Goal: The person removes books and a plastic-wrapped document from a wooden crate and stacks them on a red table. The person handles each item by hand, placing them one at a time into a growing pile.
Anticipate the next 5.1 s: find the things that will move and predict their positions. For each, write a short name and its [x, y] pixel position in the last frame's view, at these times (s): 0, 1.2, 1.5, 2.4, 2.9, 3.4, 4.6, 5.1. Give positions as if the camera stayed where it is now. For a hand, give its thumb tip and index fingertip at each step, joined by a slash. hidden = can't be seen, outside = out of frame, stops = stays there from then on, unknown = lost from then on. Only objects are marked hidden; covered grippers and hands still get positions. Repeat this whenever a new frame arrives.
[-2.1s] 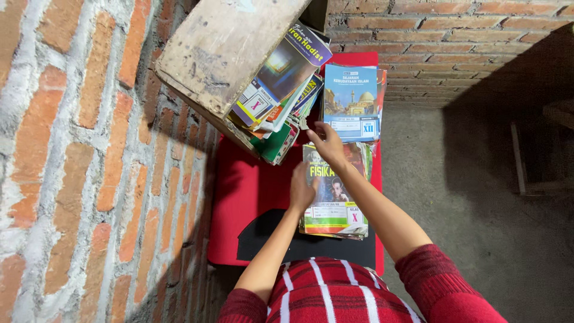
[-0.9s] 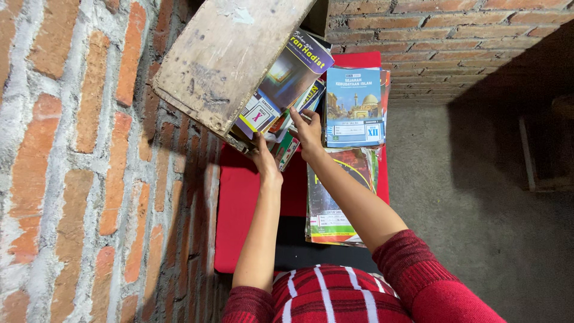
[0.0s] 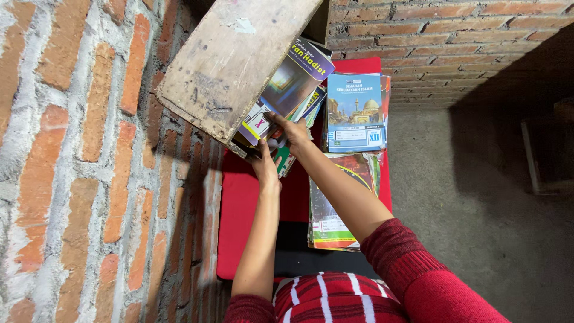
stack of books with purple Al Quran Hadist cover: [283, 90] [288, 93] [288, 93] [308, 103] [334, 121] [359, 147] [372, 103] [370, 99]
left hand: [263, 141]/[260, 142] [268, 142]/[261, 140] [271, 142]/[259, 143] [267, 144]/[268, 140] [278, 152]/[284, 152] [313, 174]/[313, 169] [335, 144]/[335, 145] [339, 137]/[333, 140]
right hand: [272, 113]/[291, 116] [297, 114]/[294, 119] [292, 116]/[291, 119] [318, 131]/[316, 134] [346, 149]/[342, 146] [369, 172]/[367, 169] [384, 126]/[385, 119] [384, 120]/[382, 116]

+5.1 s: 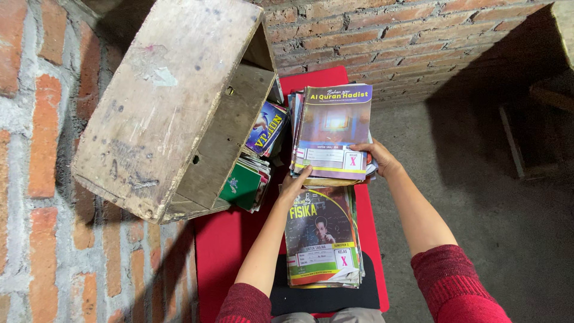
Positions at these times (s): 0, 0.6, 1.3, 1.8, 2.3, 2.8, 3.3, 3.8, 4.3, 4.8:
stack of books with purple Al Quran Hadist cover: [335, 131] [327, 120] [326, 122] stops
left hand: [310, 168]/[305, 167] [314, 177]/[301, 172] [297, 166]/[293, 169] [301, 174]/[294, 173] [317, 210]/[309, 192] [324, 230]/[288, 208] [325, 234]/[290, 208] [318, 230]/[288, 209] [314, 223]/[288, 206] [313, 223]/[288, 205]
right hand: [354, 147]/[353, 139] [345, 139]/[349, 127] [342, 145]/[364, 114] [342, 145]/[364, 121] [336, 165]/[353, 139] [322, 206]/[333, 183] [323, 210]/[333, 187] [322, 207]/[330, 186] [321, 203]/[329, 181] [322, 202]/[330, 180]

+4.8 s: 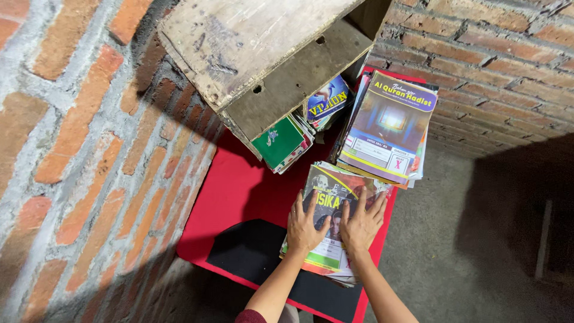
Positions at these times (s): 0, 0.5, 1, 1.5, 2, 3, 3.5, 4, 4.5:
stack of notebooks with green Vision cover: [277, 140] [277, 140] [277, 140] [277, 140] [277, 145] [283, 141] [283, 144] [285, 149] [298, 154]
left hand: [328, 218]/[314, 189] [329, 219]/[312, 190] [326, 227]/[312, 198] [324, 224]/[305, 199] [322, 217]/[302, 194] [293, 157]/[268, 146] [291, 164]/[275, 150] [269, 171]/[273, 171] [270, 168]/[279, 166]
right hand: [345, 204]/[365, 188] [340, 192]/[356, 175] [303, 162]/[318, 145] [291, 158]/[314, 141] [290, 155]/[312, 145] [283, 163]/[298, 153] [285, 158]/[299, 143] [294, 156]/[307, 145] [313, 171]/[319, 163]

